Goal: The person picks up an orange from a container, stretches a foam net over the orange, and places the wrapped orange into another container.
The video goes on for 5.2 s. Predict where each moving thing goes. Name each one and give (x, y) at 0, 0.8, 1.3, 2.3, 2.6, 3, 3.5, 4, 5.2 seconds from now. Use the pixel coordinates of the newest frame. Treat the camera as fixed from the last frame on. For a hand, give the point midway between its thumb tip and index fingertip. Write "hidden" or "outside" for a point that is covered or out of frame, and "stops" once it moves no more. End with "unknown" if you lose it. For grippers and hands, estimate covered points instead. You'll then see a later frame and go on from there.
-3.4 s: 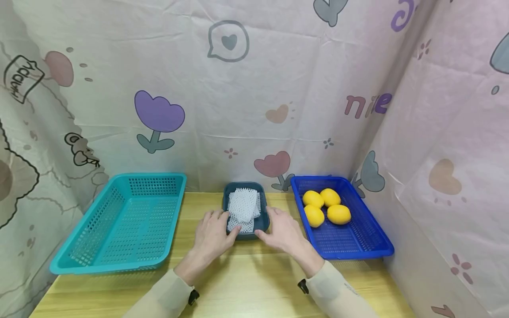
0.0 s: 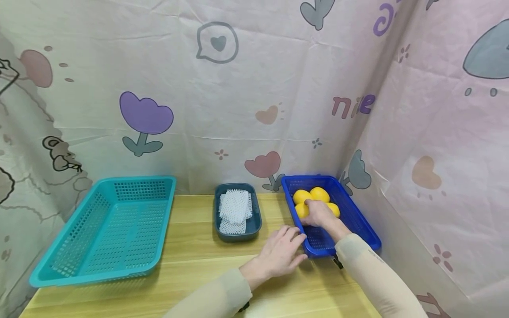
yellow-orange citrus fruit: (303, 213) (303, 215) (305, 220) (307, 211) (305, 205) (298, 203) (289, 205) (275, 212) (250, 228)
left hand: (302, 248) (303, 247) (304, 248) (298, 242) (288, 230) (276, 218) (267, 214) (259, 215) (246, 228)
right hand: (299, 213) (300, 215) (302, 220) (301, 211) (299, 207) (291, 206) (277, 207) (263, 214) (238, 234)

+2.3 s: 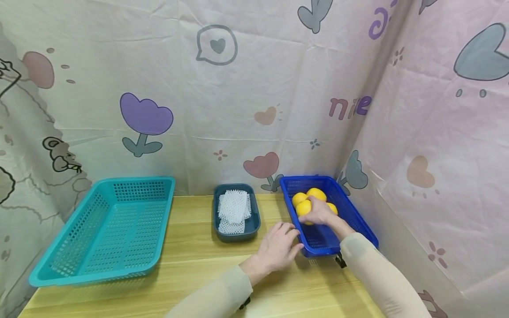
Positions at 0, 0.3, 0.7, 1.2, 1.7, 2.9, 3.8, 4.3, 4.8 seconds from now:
yellow-orange citrus fruit: (305, 210) (303, 204) (296, 202) (286, 203) (272, 211) (248, 227) (241, 243) (241, 254) (241, 257)
left hand: (297, 241) (286, 229) (275, 217) (265, 213) (258, 214) (245, 228) (237, 244) (237, 257) (237, 261)
right hand: (300, 211) (298, 207) (289, 205) (276, 207) (262, 213) (237, 233) (231, 249) (232, 261) (232, 265)

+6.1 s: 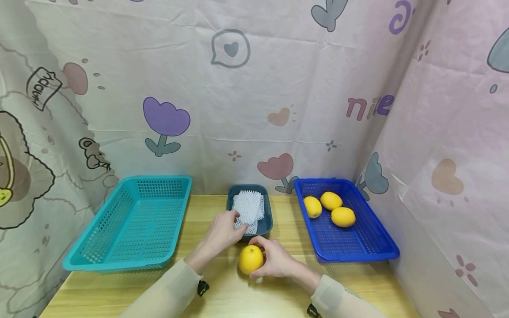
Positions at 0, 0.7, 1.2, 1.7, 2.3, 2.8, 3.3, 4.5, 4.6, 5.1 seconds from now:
left hand: (237, 223) (234, 218) (245, 221) (244, 219) (240, 213) (239, 210) (240, 210) (246, 228) stops
right hand: (243, 265) (243, 266) (242, 265) (242, 266) (243, 266) (242, 268) (245, 243) (259, 217) (259, 216) (253, 219)

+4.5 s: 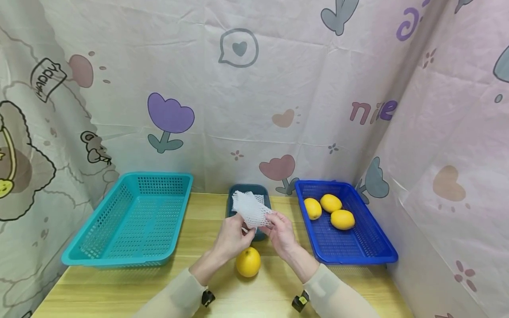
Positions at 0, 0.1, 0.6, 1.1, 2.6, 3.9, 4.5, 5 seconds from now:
white foam net sleeve: (251, 209) (252, 209) (250, 214) (250, 219) (250, 243) (249, 255) stops
left hand: (248, 228) (247, 228) (245, 225) (245, 224) (231, 239) (231, 253) (232, 257) (235, 257)
right hand: (260, 217) (261, 216) (254, 218) (251, 224) (255, 239) (256, 255) stops

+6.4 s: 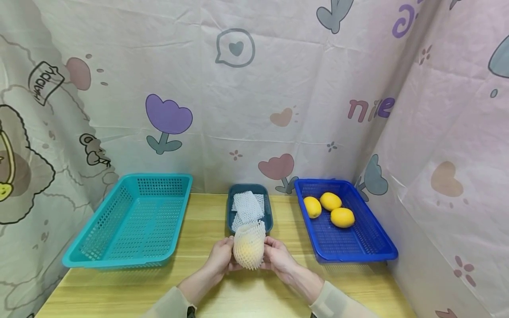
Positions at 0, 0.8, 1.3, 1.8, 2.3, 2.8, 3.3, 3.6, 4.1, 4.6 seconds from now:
yellow-orange citrus fruit: (249, 250) (248, 244) (246, 238) (245, 234) (243, 232) (242, 230) (238, 226) (232, 224) (215, 213) (195, 202)
white foam net sleeve: (249, 246) (248, 240) (245, 236) (246, 235) (245, 236) (244, 233) (241, 227) (236, 224) (219, 212) (200, 201)
left hand: (231, 241) (233, 234) (230, 233) (231, 233) (229, 223) (241, 235) (237, 226) (232, 222) (216, 213) (194, 204)
right hand: (252, 248) (255, 237) (255, 239) (255, 239) (254, 236) (253, 238) (247, 241) (244, 245) (238, 249) (221, 251)

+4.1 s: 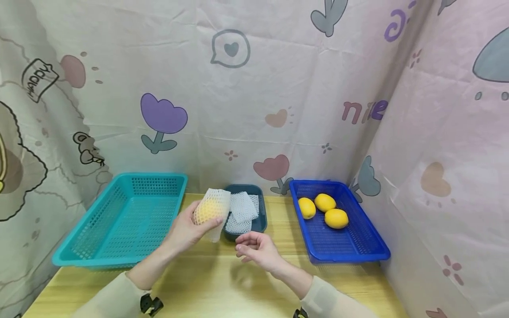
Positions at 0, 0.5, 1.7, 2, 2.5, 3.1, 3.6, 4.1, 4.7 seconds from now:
yellow-orange citrus fruit: (208, 212) (189, 202) (155, 188) (156, 191) (160, 196) (162, 198) (164, 199) stops
white foam net sleeve: (213, 211) (194, 201) (157, 190) (158, 193) (161, 198) (163, 200) stops
left hand: (209, 212) (188, 203) (144, 190) (146, 193) (150, 199) (152, 201) (152, 199) (154, 202) (167, 208)
right hand: (231, 249) (214, 251) (176, 254) (169, 255) (160, 261) (158, 265) (157, 260) (162, 257) (180, 245)

